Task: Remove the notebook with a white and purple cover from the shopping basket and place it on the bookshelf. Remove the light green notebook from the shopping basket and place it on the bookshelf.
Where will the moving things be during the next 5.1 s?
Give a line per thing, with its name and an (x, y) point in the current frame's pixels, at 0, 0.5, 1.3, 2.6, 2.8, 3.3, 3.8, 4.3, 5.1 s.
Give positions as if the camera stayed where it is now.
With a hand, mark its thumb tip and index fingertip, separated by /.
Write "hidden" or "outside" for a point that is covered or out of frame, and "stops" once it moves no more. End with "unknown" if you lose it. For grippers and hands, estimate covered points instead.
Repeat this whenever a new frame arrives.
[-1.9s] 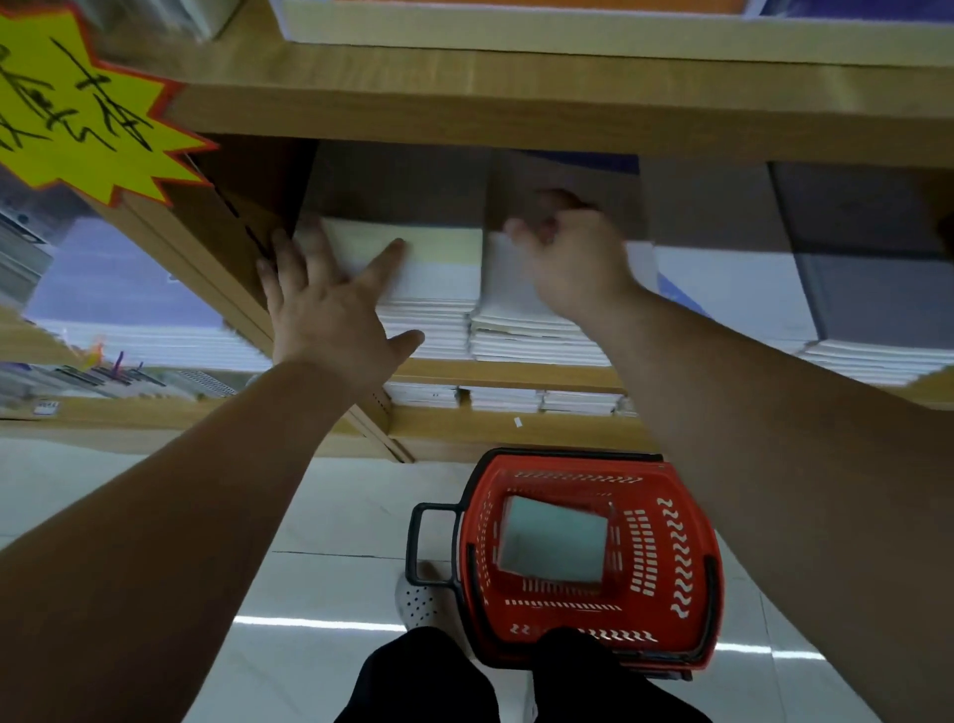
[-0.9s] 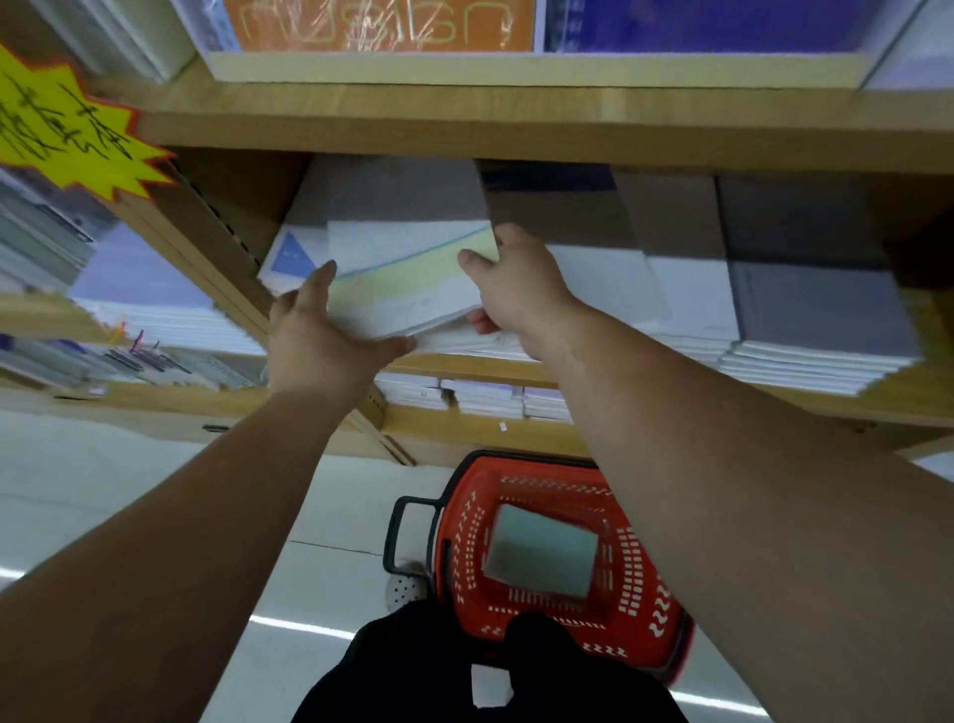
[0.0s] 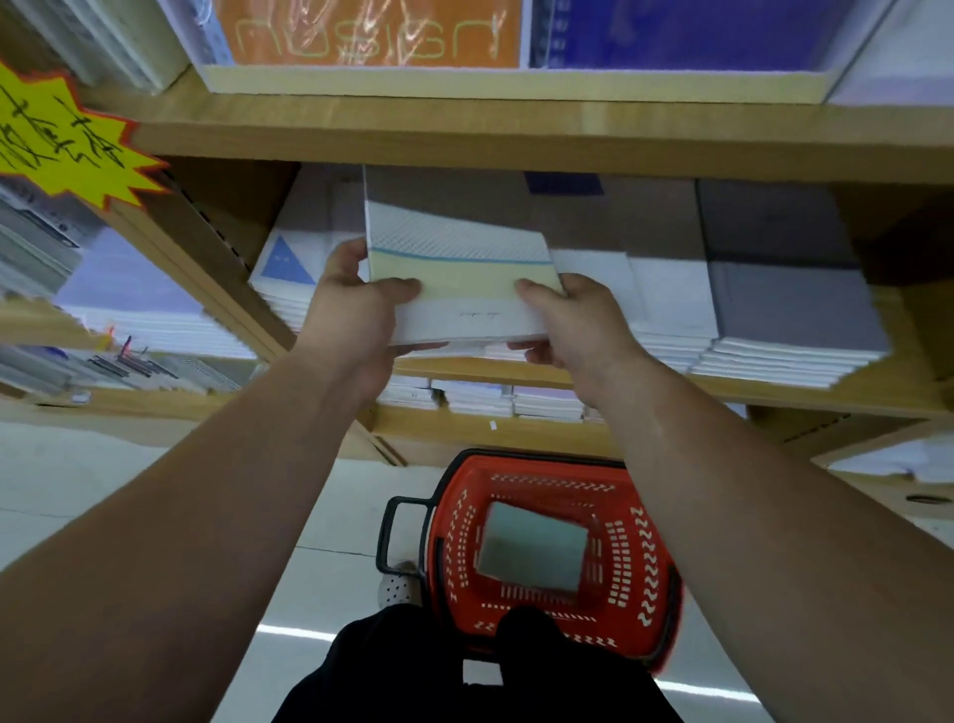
white notebook with a yellow band: (458, 253) (726, 256) (656, 260) (651, 252) stops
white notebook with a grid pattern: (596, 268) (596, 268) (596, 268) (338, 228) (335, 229) (346, 230) stops
left hand: (414, 290)/(395, 243) (547, 352)/(549, 278) (539, 326)/(543, 262) (391, 300)/(393, 232) (381, 293)/(388, 234) (385, 297)/(388, 244) (552, 474)/(504, 408) (596, 462)/(551, 399) (543, 555)/(499, 559)
right hand: (522, 281)/(520, 289) (782, 274)/(792, 257) (598, 324)/(629, 268) (453, 309)/(472, 253) (442, 302)/(455, 251) (453, 310)/(469, 242) (635, 340)/(668, 276) (628, 354)/(645, 286) (545, 537)/(516, 511)

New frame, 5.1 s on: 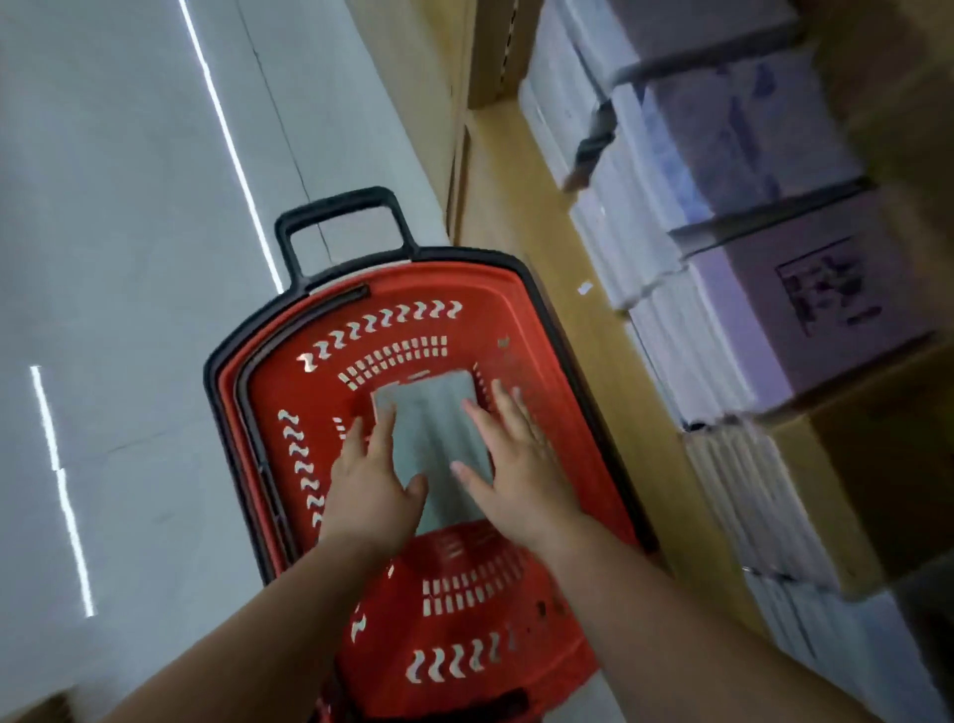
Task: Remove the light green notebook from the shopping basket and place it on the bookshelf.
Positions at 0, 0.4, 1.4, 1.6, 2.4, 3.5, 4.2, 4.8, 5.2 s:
left hand: (423, 467)/(382, 398) (427, 491)/(405, 426) (419, 456)/(384, 406) (416, 447)/(386, 398) unknown
right hand: (453, 458)/(469, 390) (450, 471)/(456, 424) (452, 459)/(469, 417) (454, 457)/(474, 422) unknown

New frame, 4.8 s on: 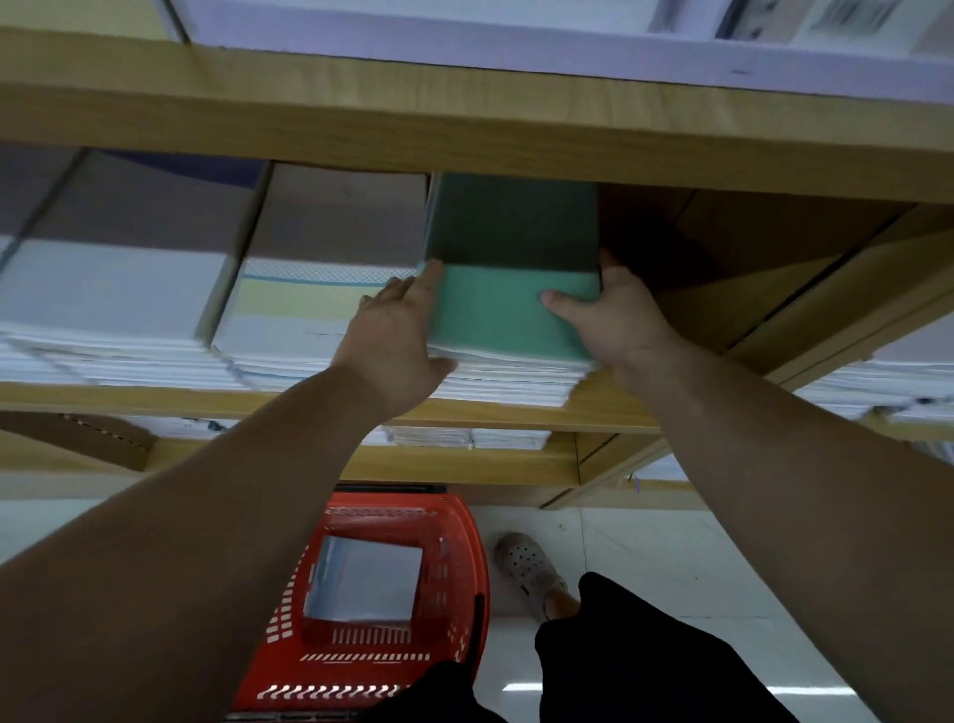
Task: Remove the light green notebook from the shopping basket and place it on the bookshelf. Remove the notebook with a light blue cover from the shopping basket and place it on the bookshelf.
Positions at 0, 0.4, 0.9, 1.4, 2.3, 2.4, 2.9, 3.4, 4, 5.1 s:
light green notebook: (511, 271) (509, 292) (345, 281) (328, 254) (198, 254) (148, 244) (116, 234) stops
white notebook with a moon picture: hidden hidden (522, 282) (522, 282) (522, 282) (522, 282) (522, 282) (522, 282) (502, 268) hidden
left hand: (461, 364)/(440, 256) (438, 332)/(434, 299) (253, 323)/(277, 278) (301, 355)/(256, 244) (95, 313)/(93, 214) (35, 296)/(39, 210) (96, 315)/(56, 234) (249, 387)/(230, 257) (403, 344)/(417, 285) (265, 669)/(212, 658)
right hand: (536, 301)/(558, 276) (528, 341)/(559, 289) (364, 323)/(424, 257) (358, 276)/(402, 228) (261, 301)/(300, 226) (205, 279)/(249, 211) (121, 340)/(191, 210) (377, 377)/(434, 282) (462, 363)/(487, 280) (318, 589)/(284, 553)

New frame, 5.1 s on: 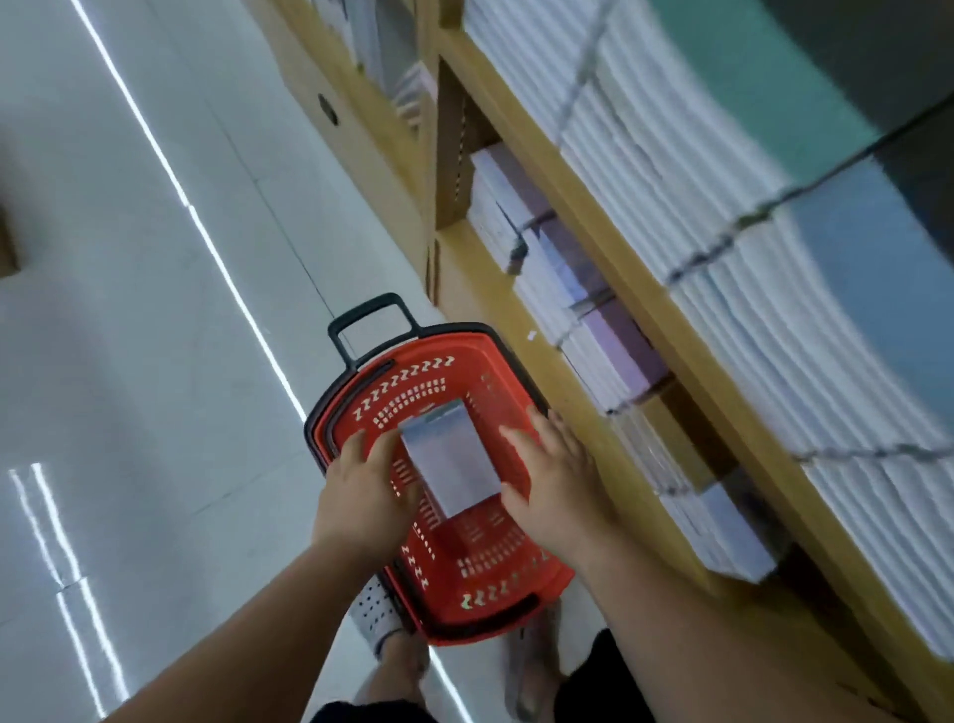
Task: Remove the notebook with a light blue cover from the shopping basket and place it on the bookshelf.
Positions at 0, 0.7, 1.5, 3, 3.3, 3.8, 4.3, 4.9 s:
light blue notebook with a beach picture: (450, 458) (446, 454) (453, 460) (415, 131) outside outside outside outside
left hand: (418, 481)/(395, 426) (433, 470)/(412, 451) (438, 461)/(411, 436) (231, 28)/outside outside outside outside outside
right hand: (503, 479)/(504, 420) (468, 471)/(469, 443) (464, 456)/(469, 435) (576, 202)/(645, 68) (483, 22)/outside outside outside outside

